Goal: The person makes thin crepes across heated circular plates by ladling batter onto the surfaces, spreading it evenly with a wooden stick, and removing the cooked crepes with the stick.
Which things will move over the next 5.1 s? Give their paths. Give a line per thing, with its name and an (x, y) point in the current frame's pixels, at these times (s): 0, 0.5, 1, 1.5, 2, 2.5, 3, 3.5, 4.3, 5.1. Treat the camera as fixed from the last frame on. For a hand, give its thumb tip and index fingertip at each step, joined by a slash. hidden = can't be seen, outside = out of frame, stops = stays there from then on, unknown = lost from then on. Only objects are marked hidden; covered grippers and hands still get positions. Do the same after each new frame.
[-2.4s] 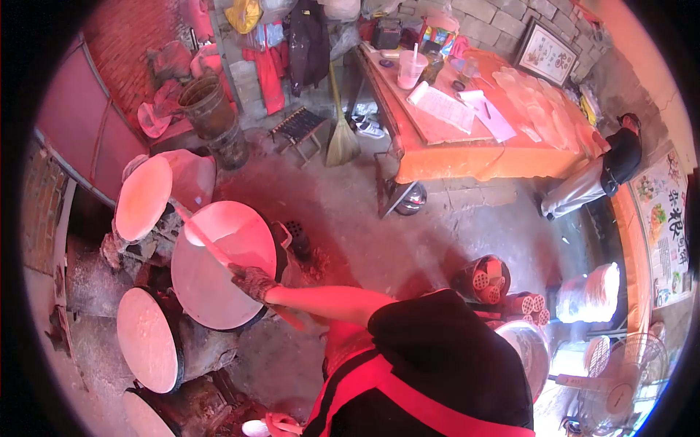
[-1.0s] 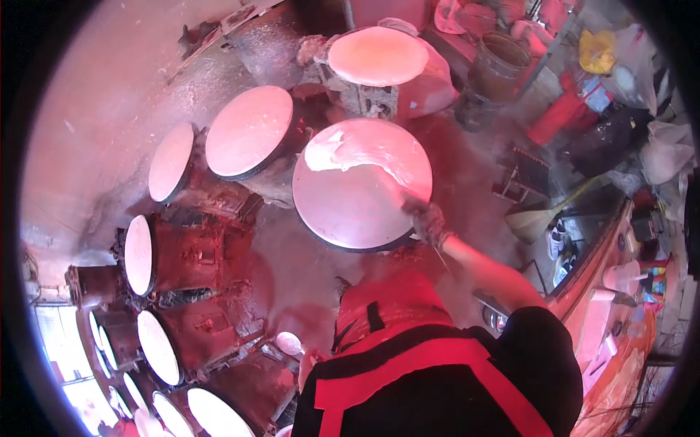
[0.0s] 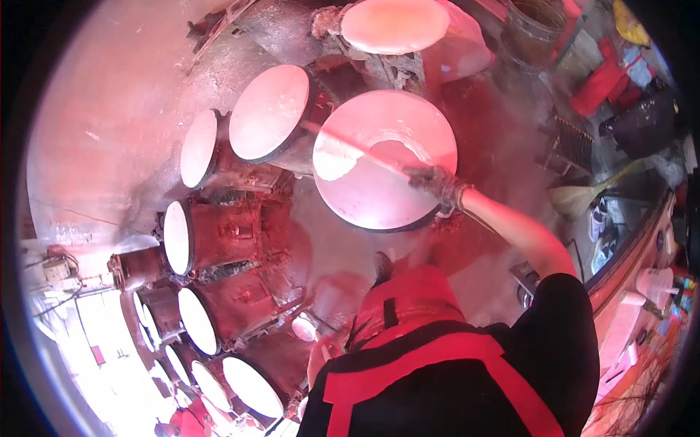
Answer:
long wooden spreading stick: (394, 167) (410, 209) (316, 203) (321, 229) (333, 231) (368, 242) (419, 224) (421, 227) (404, 230) (402, 242)
metal ladle with white handle: (317, 340) (286, 301) (257, 313) (259, 325) (272, 304) (292, 300) (307, 299) (280, 286) (276, 279) (321, 212)
left hand: (326, 343)/(328, 340) (292, 308)/(298, 306) (265, 314)/(269, 311) (267, 329)/(271, 326) (275, 307)/(282, 304) (301, 301)/(304, 298) (317, 299)/(321, 294) (291, 288)/(295, 285) (280, 284)/(282, 286) (322, 213)/(321, 215)
right hand: (414, 184)/(409, 173) (416, 236)/(421, 220) (321, 239)/(325, 220) (317, 242)/(318, 234) (335, 249)/(335, 245) (380, 269)/(380, 263) (446, 259)/(436, 261) (410, 234)/(419, 222) (391, 221)/(404, 209) (390, 278)/(403, 266)

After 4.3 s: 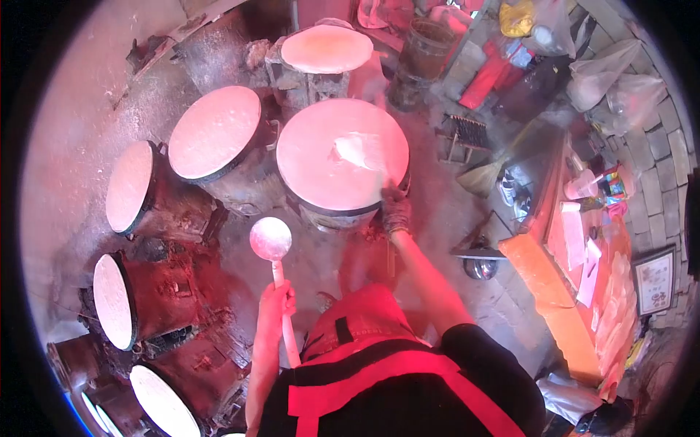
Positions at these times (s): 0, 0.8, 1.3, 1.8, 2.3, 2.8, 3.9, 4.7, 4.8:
long wooden spreading stick: (388, 197) (390, 208) (398, 178) (363, 209) (177, 315) outside hidden outside outside
metal ladle with white handle: (279, 279) (308, 199) (304, 204) (266, 312) (216, 395) (290, 436) outside outside outside
left hand: (286, 283)/(287, 286) (309, 199)/(308, 203) (312, 194)/(314, 195) (267, 304)/(268, 308) (212, 391)/(216, 392) (285, 436)/(286, 435) outside outside outside
right hand: (377, 190)/(382, 182) (390, 244)/(395, 233) (399, 218)/(396, 210) (399, 249)/(394, 236) (200, 310)/(198, 304) (222, 421)/(221, 421) outside outside outside

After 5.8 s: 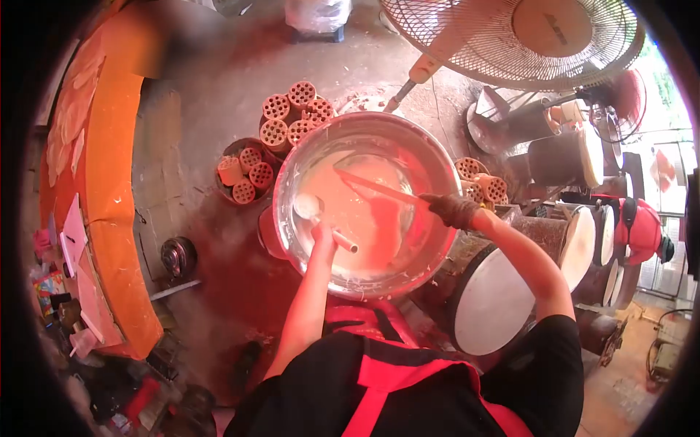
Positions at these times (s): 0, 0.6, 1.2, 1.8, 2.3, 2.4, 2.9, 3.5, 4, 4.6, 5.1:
long wooden spreading stick: (407, 198) (423, 296) (415, 234) (412, 252) (410, 263) (411, 270) (501, 337) (444, 347) (516, 387) (508, 355) (490, 360)
metal ladle with white handle: (323, 222) (379, 251) (371, 178) (349, 190) (395, 207) (394, 216) (409, 429) (367, 308) (520, 357) (530, 345) (534, 355)
left hand: (324, 218)/(326, 215) (379, 258)/(375, 247) (366, 179)/(364, 179) (353, 179)/(350, 170) (401, 211)/(401, 209) (400, 218)/(401, 215) (443, 416)/(436, 392) (376, 316)/(368, 316) (520, 361)/(525, 353) (529, 348)/(528, 344) (525, 362)/(521, 362)
right hand: (432, 212)/(422, 197) (441, 354)/(446, 335) (419, 266)/(422, 253) (417, 285)/(416, 276) (411, 302)/(417, 283) (413, 309)/(423, 289) (461, 371)/(493, 360) (434, 393)/(447, 385) (495, 405)/(511, 398) (481, 375)/(490, 369) (476, 364)/(483, 360)

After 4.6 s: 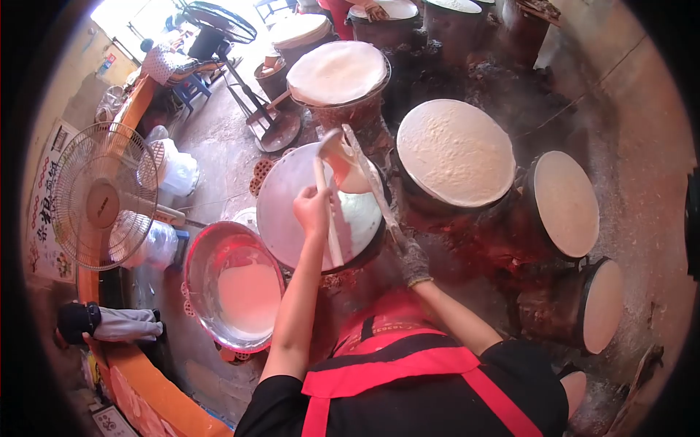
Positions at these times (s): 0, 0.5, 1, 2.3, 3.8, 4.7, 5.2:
long wooden spreading stick: (381, 202) (375, 231) (345, 230) (334, 231) (344, 230) (258, 239) (324, 286)
metal ladle with white handle: (325, 188) (249, 226) (242, 319) (255, 342) (292, 345) (257, 392) (254, 379)
left hand: (328, 190)/(326, 191) (262, 235)/(257, 243) (255, 323)/(255, 325) (270, 339)/(270, 339) (307, 339)/(306, 333) (270, 395)/(270, 391) (266, 382)/(267, 376)
right hand: (394, 247)/(397, 230) (368, 253)/(374, 239) (342, 244)/(349, 230) (345, 237)/(347, 224) (390, 227)/(385, 227) (254, 254)/(257, 255) (320, 289)/(325, 276)

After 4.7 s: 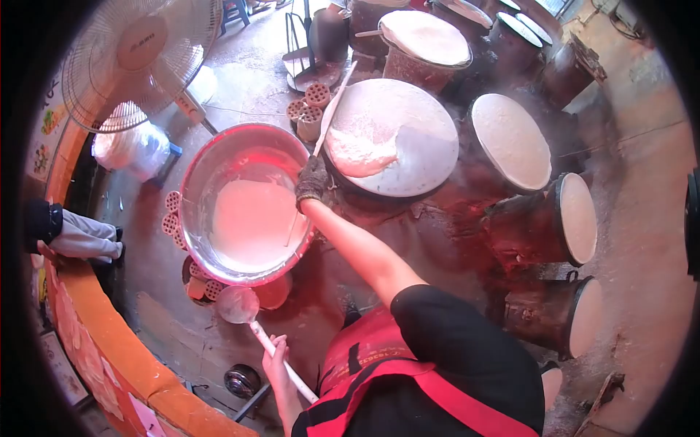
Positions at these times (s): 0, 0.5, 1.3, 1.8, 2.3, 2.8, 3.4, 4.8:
long wooden spreading stick: (320, 144) (396, 210) (387, 208) (428, 202) (440, 176) (459, 181) (448, 190) (508, 176)
metal ladle with white handle: (262, 336) (268, 316) (303, 293) (353, 265) (373, 252) (378, 241) (374, 204) (429, 224)
left hand: (281, 342)/(279, 337) (285, 321)/(286, 314) (323, 298)/(320, 289) (373, 270)/(371, 262) (392, 253)/(393, 256) (384, 245)/(385, 249) (381, 200)/(377, 203) (426, 227)/(435, 229)
right hand: (310, 159)/(309, 163) (396, 211)/(397, 201) (400, 216)/(393, 213) (450, 218)/(440, 214) (456, 188)/(448, 180) (454, 202)/(453, 193) (459, 220)/(459, 208) (506, 205)/(509, 197)

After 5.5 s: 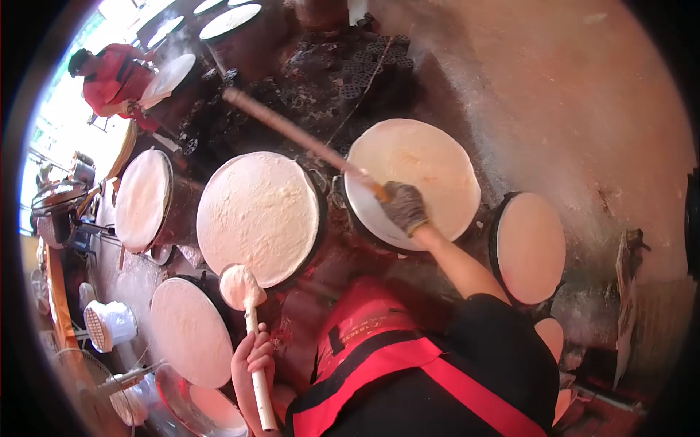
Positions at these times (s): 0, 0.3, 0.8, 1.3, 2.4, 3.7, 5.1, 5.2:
long wooden spreading stick: (334, 160) (421, 98) (164, 98) (118, 153) (416, 194) (450, 219) (439, 208) (443, 217)
metal ladle with white handle: (253, 333) (241, 317) (186, 342) (151, 353) (344, 221) (362, 247) (368, 305) (376, 309)
thin round crepe: (413, 180) (432, 166) (234, 192) (108, 214) (144, 201) stops
left hand: (246, 334)/(258, 327) (240, 319)/(249, 315) (184, 337)/(189, 333) (151, 351)/(153, 348) (349, 224)/(342, 215) (371, 248)/(366, 258) (385, 299)/(384, 296) (393, 300)/(391, 298)
right hand: (380, 195)/(387, 196) (435, 155)/(440, 157) (184, 145)/(188, 139) (114, 164)/(118, 166) (481, 271)/(478, 246) (446, 234)/(447, 224) (447, 225)/(442, 212) (458, 235)/(451, 225)

